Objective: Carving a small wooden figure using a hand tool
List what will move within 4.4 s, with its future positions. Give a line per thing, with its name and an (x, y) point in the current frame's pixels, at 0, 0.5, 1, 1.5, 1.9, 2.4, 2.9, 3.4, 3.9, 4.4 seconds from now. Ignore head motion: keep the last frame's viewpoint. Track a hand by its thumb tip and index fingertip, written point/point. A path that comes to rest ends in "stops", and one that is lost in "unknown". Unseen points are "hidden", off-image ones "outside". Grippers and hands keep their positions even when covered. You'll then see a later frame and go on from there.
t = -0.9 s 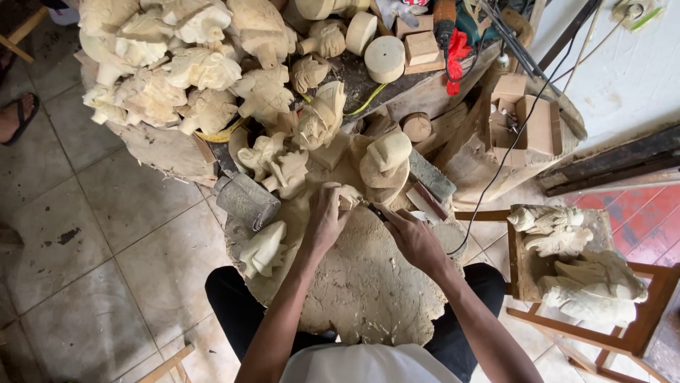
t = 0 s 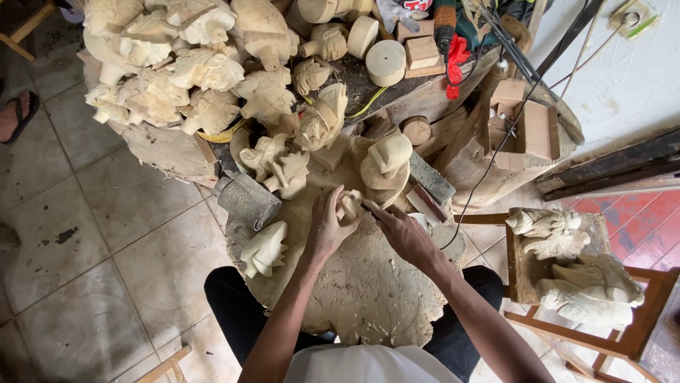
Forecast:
right hand: (378, 225)/(366, 207) (375, 228)/(362, 208) (374, 227)/(360, 208) (371, 229)/(355, 215) (373, 233)/(367, 225) (376, 229)/(366, 217) (386, 228)/(378, 214) (388, 225)/(380, 205) (388, 228)/(382, 219) (380, 223)/(374, 215)

